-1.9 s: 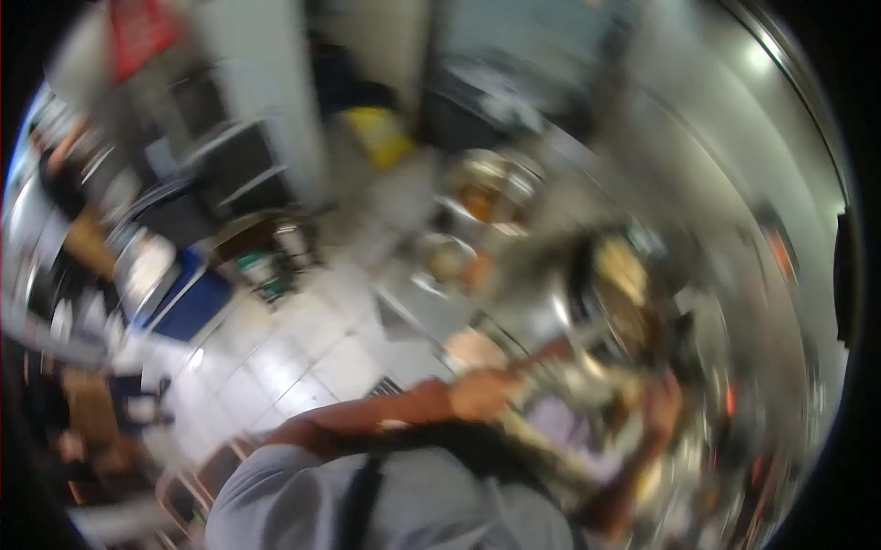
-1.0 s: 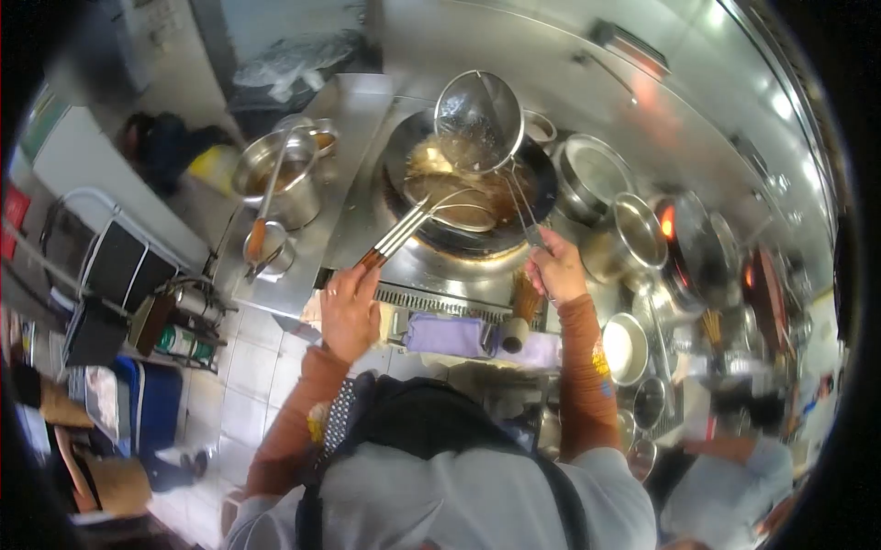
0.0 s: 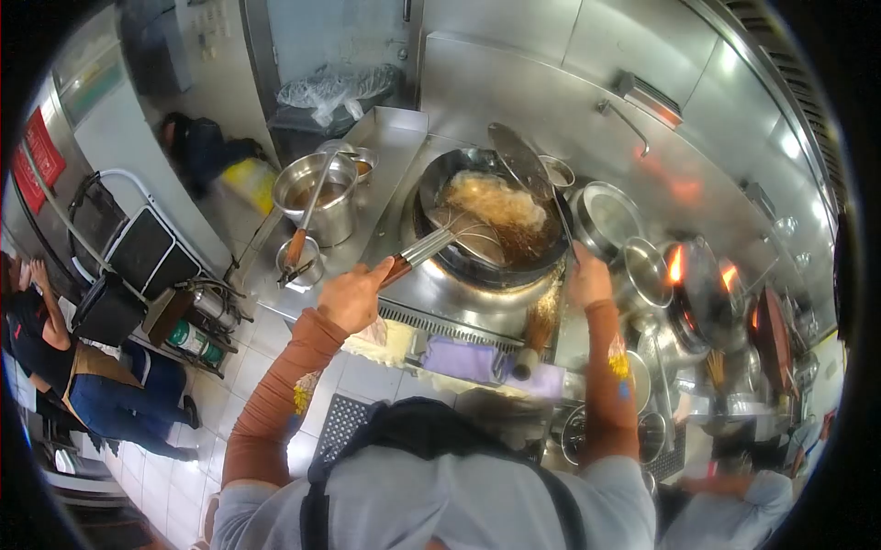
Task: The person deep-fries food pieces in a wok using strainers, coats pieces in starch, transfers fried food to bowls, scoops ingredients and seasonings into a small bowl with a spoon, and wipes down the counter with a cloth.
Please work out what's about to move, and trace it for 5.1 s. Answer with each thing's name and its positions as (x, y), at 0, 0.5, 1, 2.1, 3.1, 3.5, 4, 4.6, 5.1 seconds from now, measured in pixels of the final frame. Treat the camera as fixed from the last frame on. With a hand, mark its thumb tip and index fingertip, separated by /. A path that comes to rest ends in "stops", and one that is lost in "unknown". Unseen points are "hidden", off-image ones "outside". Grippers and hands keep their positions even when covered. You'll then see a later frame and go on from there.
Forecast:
fine mesh strainer with wire handle: (524, 166) (532, 213) (543, 190) (540, 157) (651, 266) stops
long steel ladle with wooden grip: (315, 197) (315, 197) (315, 197) (315, 197) (315, 197) (315, 197) (376, 149) (640, 213) (620, 228)
left hand: (373, 296)/(390, 260) (380, 303)/(395, 264) (379, 288)/(398, 258) (373, 285)/(389, 247) (378, 306)/(380, 274) (320, 330)/(320, 310) (370, 358)/(379, 343) (533, 382)/(547, 361) (536, 367)/(546, 346)
right hand: (575, 266)/(575, 244) (588, 282)/(576, 260) (613, 301)/(607, 271) (578, 262)/(582, 240) (643, 325)/(640, 319) (399, 257)/(395, 255) (351, 185)/(352, 186) (631, 245)/(631, 242) (643, 232)/(639, 232)

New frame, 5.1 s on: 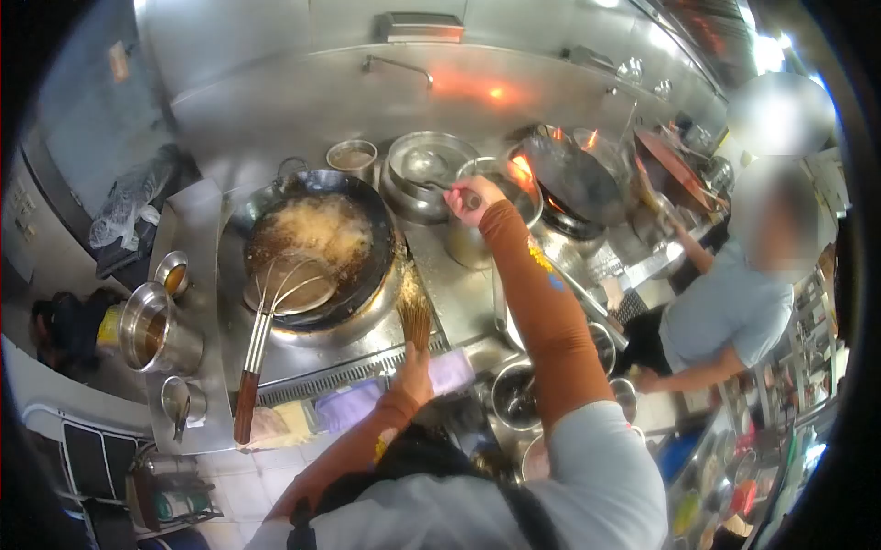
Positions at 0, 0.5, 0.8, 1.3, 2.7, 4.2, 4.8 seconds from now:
long steel ladle with wooden grip: (434, 186) (461, 224) (470, 252) (477, 258) (438, 277) (142, 348) (142, 348)
bamboo wok brush: (416, 330) (413, 301) (406, 281) (423, 277) (414, 339) hidden (410, 344)
left hand: (426, 377)/(424, 350) (415, 330)/(415, 322) (415, 312)/(415, 301) (423, 304)/(421, 295) (434, 395)/(427, 367) (277, 525)/(271, 512) (294, 500)/(286, 482)
right hand: (454, 183)/(451, 185) (490, 238)/(489, 236) (501, 275)/(498, 265) (516, 295)/(506, 279) (449, 389)/(460, 342) (328, 291)/(334, 246) (500, 282)/(523, 271)

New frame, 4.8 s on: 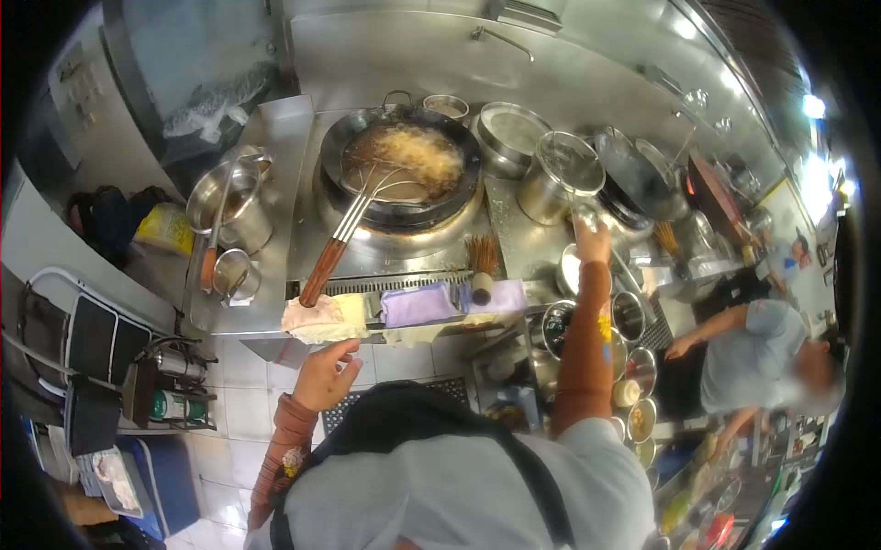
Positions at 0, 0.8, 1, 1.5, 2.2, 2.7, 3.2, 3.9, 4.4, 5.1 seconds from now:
fine mesh strainer with wire handle: (570, 168) (475, 131) (470, 130) (447, 160) (399, 140) (422, 135) (432, 129) (459, 143) (409, 144) (385, 156)
left hand: (357, 365)/(355, 344) (320, 292)/(314, 254) (310, 282)/(311, 242) (294, 275)/(296, 236) (315, 292)/(309, 256) (303, 307)/(295, 287) (311, 348)/(313, 339) (305, 349)/(305, 340) (324, 296)/(317, 269) (314, 267)/(314, 247)
right hand: (576, 218)/(591, 219) (474, 230)/(482, 210) (466, 207)/(466, 196) (452, 219)/(449, 212) (415, 191)/(414, 189) (434, 200)/(433, 190) (444, 206)/(441, 196) (497, 195)/(493, 190) (475, 189)/(468, 186) (449, 207)/(446, 194)

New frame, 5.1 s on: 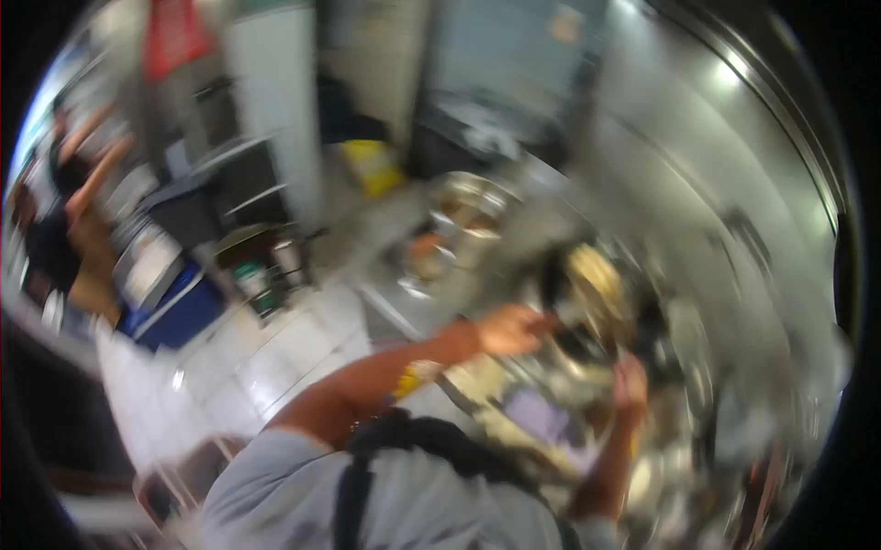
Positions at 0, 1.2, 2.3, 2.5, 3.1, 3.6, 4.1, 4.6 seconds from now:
fine mesh strainer with wire handle: (599, 286) (649, 294) (644, 301) (634, 294) (658, 315) (675, 399) (616, 409) (613, 400)
left hand: (536, 343)/(545, 328) (515, 339)/(524, 315) (521, 371)/(527, 337) (531, 377)/(536, 343) (524, 367)/(529, 334) (520, 364)/(527, 337) (477, 343)/(495, 320) (465, 335)/(486, 313)
right hand: (621, 369)/(626, 358) (638, 376)/(640, 366) (632, 387)/(637, 377) (625, 378)/(629, 371) (642, 396)/(646, 388) (616, 468)/(626, 462) (551, 439)/(558, 436) (545, 434)/(562, 431)

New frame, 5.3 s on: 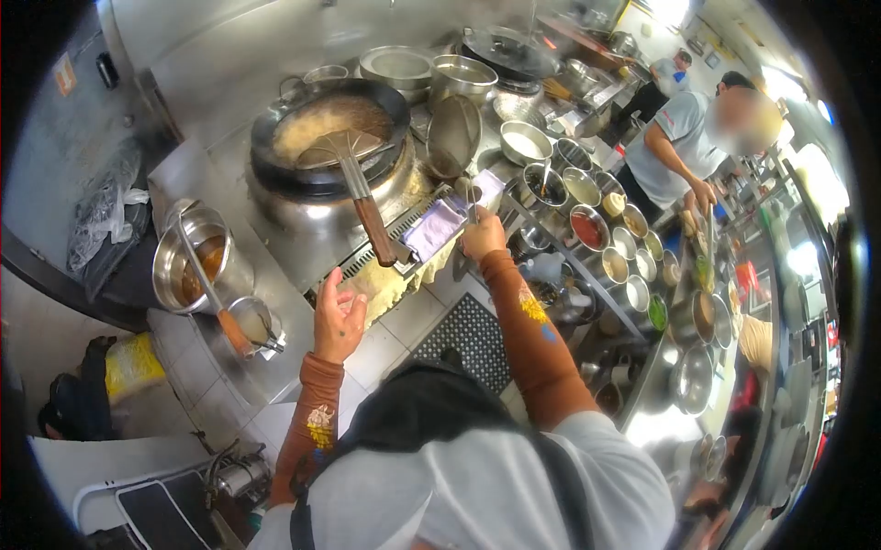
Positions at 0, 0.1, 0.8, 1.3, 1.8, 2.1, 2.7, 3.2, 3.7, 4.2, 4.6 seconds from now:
fine mesh strainer with wire handle: (454, 140) (444, 145) (474, 61) stops
long steel ladle with wooden grip: (201, 275) (201, 275) (201, 275) (201, 275) (194, 273) (202, 227) (425, 52) (420, 59) (446, 82) (461, 124) (481, 140)
left hand: (360, 298)/(338, 270) (360, 300)/(338, 272) (356, 251)/(330, 235) (341, 322)/(308, 316) (347, 454)/(323, 457) (343, 432)/(315, 434) (376, 329)/(356, 322) (400, 413)/(389, 413) (403, 452)/(399, 449) (381, 371)/(375, 366) (402, 223)/(384, 189)
right hand: (471, 225)/(471, 206) (469, 226)/(469, 207) (510, 104)/(507, 103) (429, 143)/(413, 142) (195, 330)/(211, 332) (202, 269)/(206, 268) (441, 75)/(442, 74) (442, 49)/(436, 52) (472, 71)/(463, 77) (492, 137)/(489, 135) (519, 191)/(511, 168)

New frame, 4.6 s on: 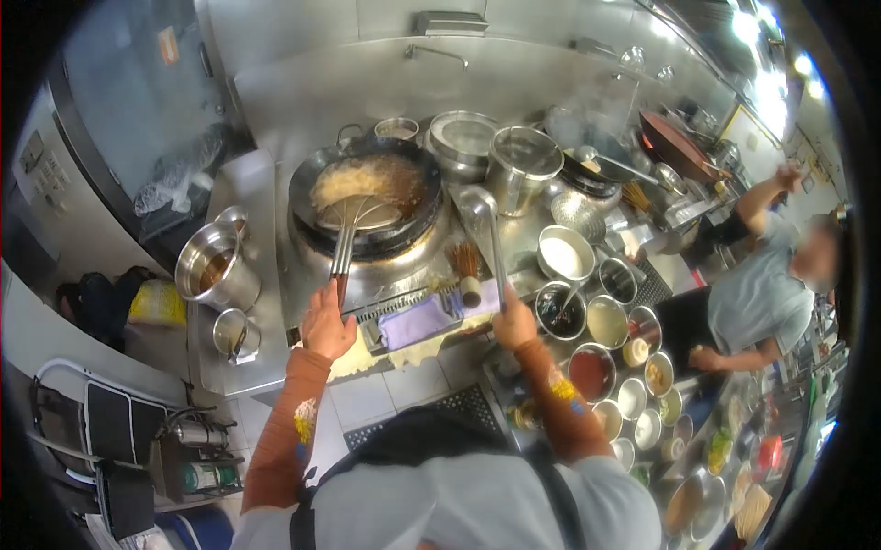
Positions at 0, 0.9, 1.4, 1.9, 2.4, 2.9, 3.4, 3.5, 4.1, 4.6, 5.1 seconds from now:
large skimmer with wooden handle: (348, 228) (342, 194) (341, 194) (371, 188) (379, 187) (370, 197) (357, 192) (348, 180) (338, 196) (345, 183) (347, 160)
long steel ladle with wooden grip: (494, 245) (493, 259) (486, 253) (492, 243) (499, 261) (442, 258) (459, 202) (467, 200) (449, 212) (390, 173) (365, 200)
left hand: (343, 314)/(331, 279) (307, 268)/(308, 244) (311, 264)/(313, 251) (341, 252)/(340, 245) (363, 239)/(362, 233) (342, 241)/(347, 239) (301, 240)/(317, 237) (284, 242)/(305, 234) (292, 260)/(305, 255) (301, 254)/(312, 246) (306, 240)/(313, 231)
right hand: (502, 315)/(505, 287) (507, 324)/(509, 294) (496, 324)/(503, 297) (505, 334)/(514, 305) (537, 357)/(536, 326) (487, 350)/(481, 318) (455, 320)/(473, 285) (458, 319)/(476, 285) (443, 317)/(462, 282) (391, 262)/(411, 224) (359, 241)/(366, 225)

